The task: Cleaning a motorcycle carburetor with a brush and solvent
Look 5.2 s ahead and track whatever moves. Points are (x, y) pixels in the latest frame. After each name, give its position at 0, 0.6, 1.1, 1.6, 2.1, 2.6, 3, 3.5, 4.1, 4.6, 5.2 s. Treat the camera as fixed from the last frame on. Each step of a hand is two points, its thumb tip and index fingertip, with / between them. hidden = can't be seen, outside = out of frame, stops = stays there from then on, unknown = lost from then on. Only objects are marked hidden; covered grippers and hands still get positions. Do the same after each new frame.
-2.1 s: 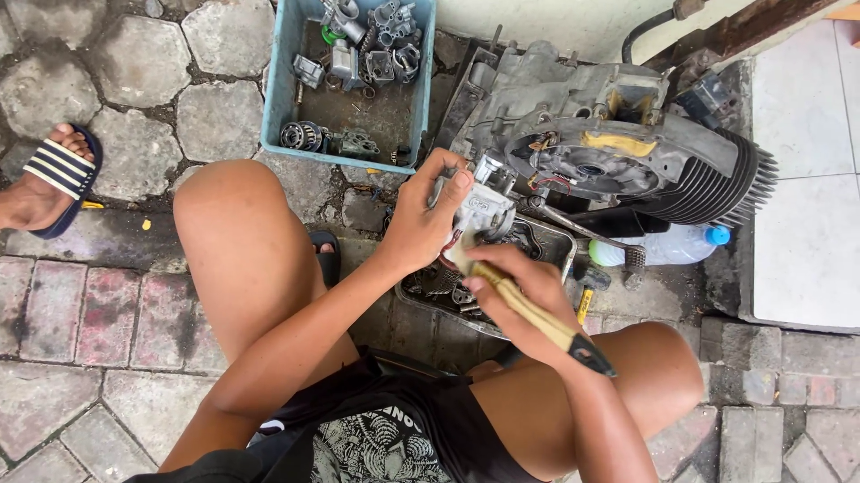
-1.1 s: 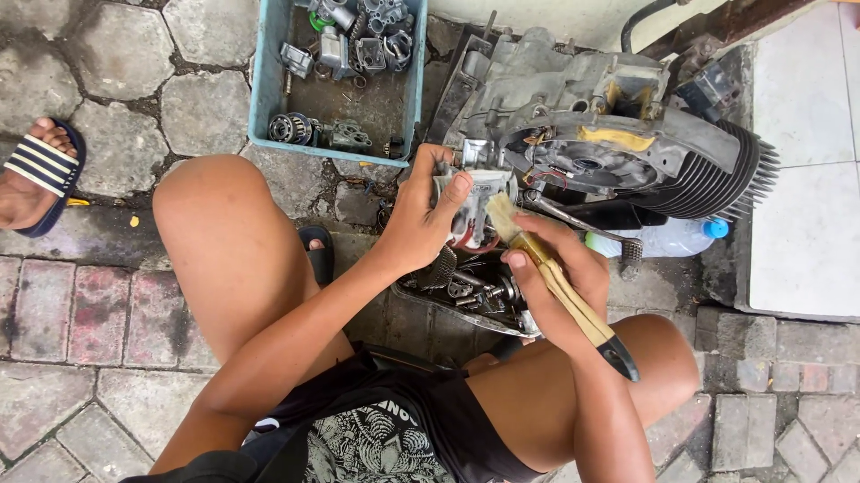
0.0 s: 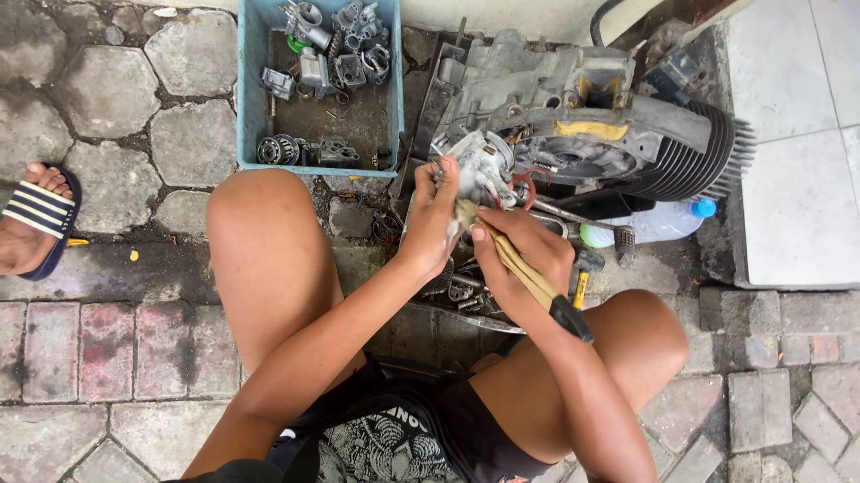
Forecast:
silver carburetor with red hose: (478, 169) (460, 165) (451, 170) (432, 160) (429, 161) (435, 171) (432, 171) (440, 166) (467, 165) (457, 179) (466, 184)
paintbrush with black-tipped tan handle: (524, 271) (487, 286) (473, 261) (458, 255) (496, 242) (517, 241) (502, 257) (529, 246) (541, 265) (562, 258) (549, 261)
left hand: (443, 160)/(448, 176) (436, 155)/(442, 145) (425, 148)/(457, 162) (405, 140)/(429, 152) (419, 140)/(407, 142) (431, 153)/(427, 155) (418, 144)/(427, 157) (404, 145)/(429, 163) (441, 153)/(463, 181) (430, 156)/(469, 187) (436, 166)/(456, 187)
right hand: (471, 234)/(464, 221) (460, 243)/(456, 226) (453, 224)/(451, 225) (448, 216)/(442, 201) (458, 213)/(453, 190) (462, 219)/(456, 205) (469, 219)/(463, 203) (487, 212)/(484, 191) (495, 230)/(493, 220) (506, 228)/(506, 215) (507, 222)/(503, 212)

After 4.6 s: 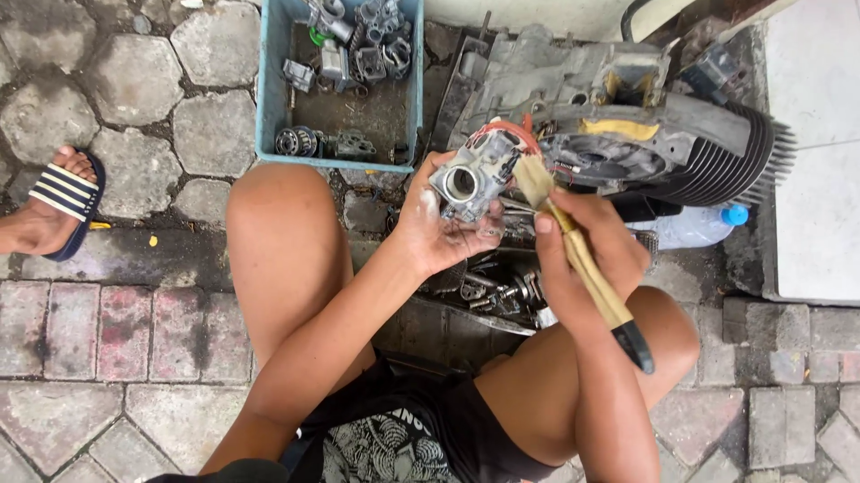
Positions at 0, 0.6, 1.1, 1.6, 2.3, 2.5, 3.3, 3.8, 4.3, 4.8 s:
silver carburetor with red hose: (477, 174) (486, 180) (472, 178) (457, 170) (461, 183) (458, 187) (460, 182) (456, 187) (451, 191) (448, 183)
paintbrush with black-tipped tan handle: (585, 263) (570, 265) (564, 264) (581, 250) (577, 267) (569, 275) (551, 298) (517, 320) (562, 311) (569, 299)
left hand: (450, 149)/(489, 184) (456, 160)/(475, 183) (457, 162)/(461, 174) (446, 160)/(444, 172) (460, 174)/(453, 181) (464, 175)/(456, 185) (437, 169)/(431, 191) (432, 182)/(434, 194) (430, 190)/(432, 198) (419, 181)/(425, 186)
right hand: (526, 229)/(527, 215) (527, 222)/(524, 211) (514, 226)/(511, 220) (522, 214)/(520, 206) (509, 228)/(505, 220) (505, 233)/(499, 220) (491, 263)/(493, 245) (479, 262)/(480, 260) (504, 256)/(504, 259) (525, 248)/(522, 249)

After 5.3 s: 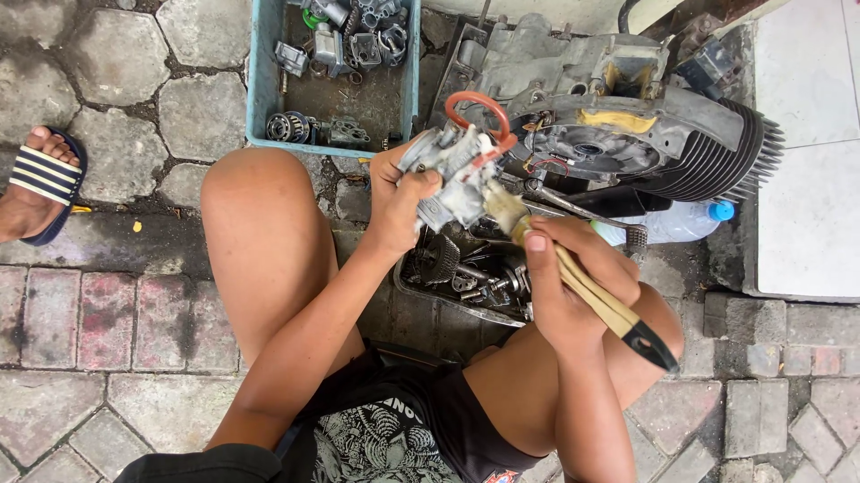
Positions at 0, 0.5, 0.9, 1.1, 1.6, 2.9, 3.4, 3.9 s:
silver carburetor with red hose: (451, 174) (443, 189) (442, 192) (444, 205) (441, 201) (462, 199) (451, 197) (443, 201)
paintbrush with black-tipped tan handle: (579, 279) (579, 271) (555, 288) (606, 262) (587, 288) (543, 290) (541, 276) (555, 266)
left hand: (430, 170)/(435, 175) (439, 202)/(438, 202) (417, 188)/(434, 187) (413, 196)/(445, 181) (409, 183)/(436, 209) (441, 179)/(442, 211) (446, 197)/(436, 220) (448, 228)/(435, 224)
right hand: (537, 236)/(531, 233) (522, 238)/(518, 241) (488, 235)/(483, 233) (519, 238)/(516, 234) (496, 242)/(495, 242) (469, 252)/(463, 252) (478, 235)/(471, 236) (479, 231)/(471, 230)

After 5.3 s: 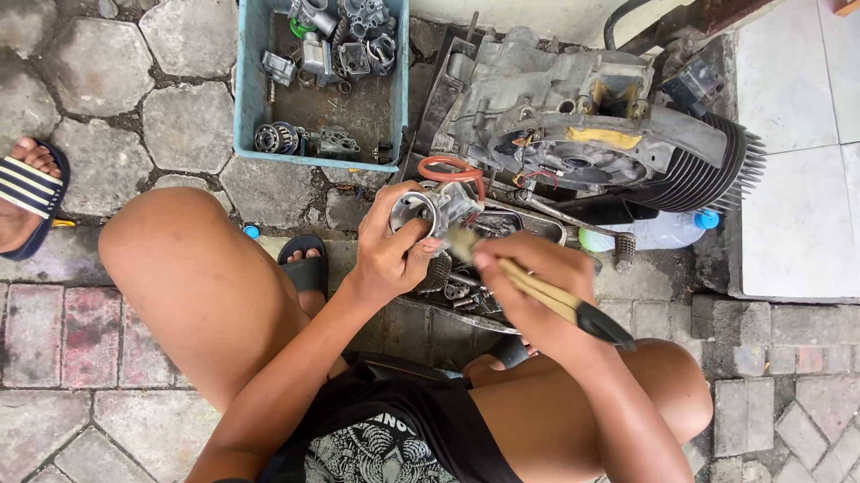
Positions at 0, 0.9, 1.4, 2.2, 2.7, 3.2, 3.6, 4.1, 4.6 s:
silver carburetor with red hose: (441, 215) (443, 221) (437, 235) (437, 278) (441, 279) (443, 282) (445, 287) (437, 293) (431, 289)
paintbrush with black-tipped tan handle: (540, 290) (525, 308) (532, 322) (594, 339) (599, 338) (574, 344) (578, 357) (562, 372) (556, 377)
left hand: (433, 242)/(429, 239) (417, 224)/(426, 240) (411, 192)/(446, 201) (431, 254)/(468, 243) (439, 260)/(475, 256) (441, 266)/(476, 257) (441, 270)/(477, 258) (429, 280)/(467, 265) (426, 272)/(463, 256)
right hand: (488, 252)/(480, 255) (476, 275)/(467, 266) (479, 283)/(471, 273) (533, 313)/(533, 303) (522, 339)/(514, 329) (505, 330)/(500, 317) (496, 333)/(490, 324) (489, 354)/(481, 335) (490, 358)/(486, 339)

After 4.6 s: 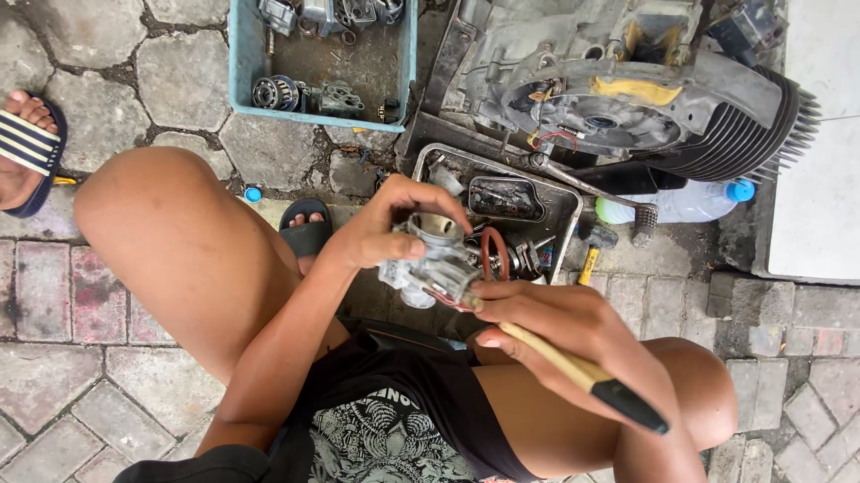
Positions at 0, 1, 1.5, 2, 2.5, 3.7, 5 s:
silver carburetor with red hose: (430, 260) (436, 248) (439, 220) (445, 191) (444, 182) (447, 169) (462, 180)
paintbrush with black-tipped tan handle: (562, 360) (587, 328) (660, 304) (604, 292) (543, 289) (496, 284) (522, 272)
left hand: (424, 242)/(467, 225) (422, 238)/(459, 215) (447, 234)/(443, 185) (461, 221)/(468, 159) (453, 222)/(474, 182) (450, 214)/(476, 186) (464, 215)/(463, 169)
right hand: (491, 337)/(487, 316) (500, 313)/(503, 297) (594, 263)/(594, 261) (543, 257)/(541, 239) (468, 247)/(468, 242) (452, 246)/(461, 222) (475, 254)/(475, 224)

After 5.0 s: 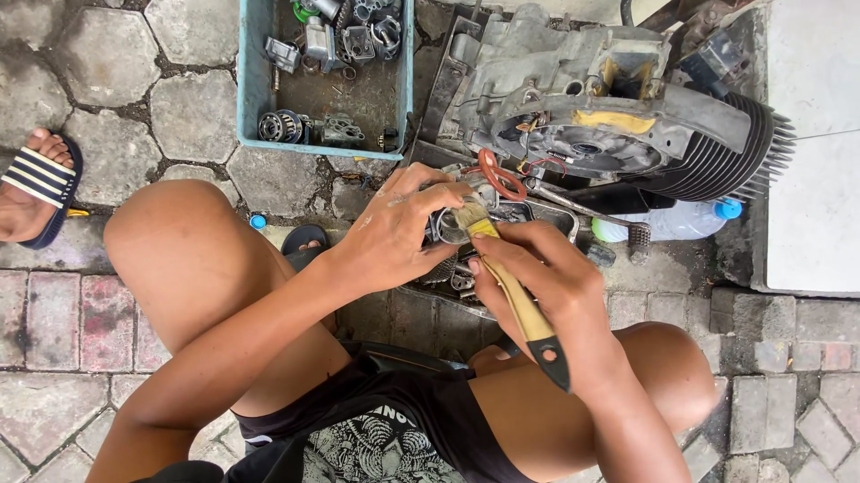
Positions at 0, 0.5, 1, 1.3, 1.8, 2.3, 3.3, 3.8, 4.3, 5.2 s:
silver carburetor with red hose: (457, 205) (464, 201) (462, 199) (466, 203) (466, 205) (460, 188) (428, 175) (429, 184) stops
paintbrush with black-tipped tan handle: (513, 293) (484, 283) (466, 286) (492, 278) (497, 301) (529, 292) (505, 308) (502, 316) (489, 324) (494, 311)
left hand: (460, 237)/(457, 196) (462, 245)/(466, 222) (455, 243)/(456, 232) (466, 245)/(466, 252) (469, 237)/(461, 239) (460, 212)/(454, 215) (385, 145)/(416, 158) (398, 148)/(426, 163) (407, 154)/(434, 162) (404, 149)/(426, 142)
right hand: (469, 275)/(468, 247) (448, 258)/(457, 243) (454, 255)/(443, 235) (459, 256)/(454, 247) (480, 278)/(470, 269) (498, 276)/(489, 263) (489, 300)/(476, 278) (487, 302)/(472, 288) (476, 305)/(467, 287) (466, 294)/(463, 290)

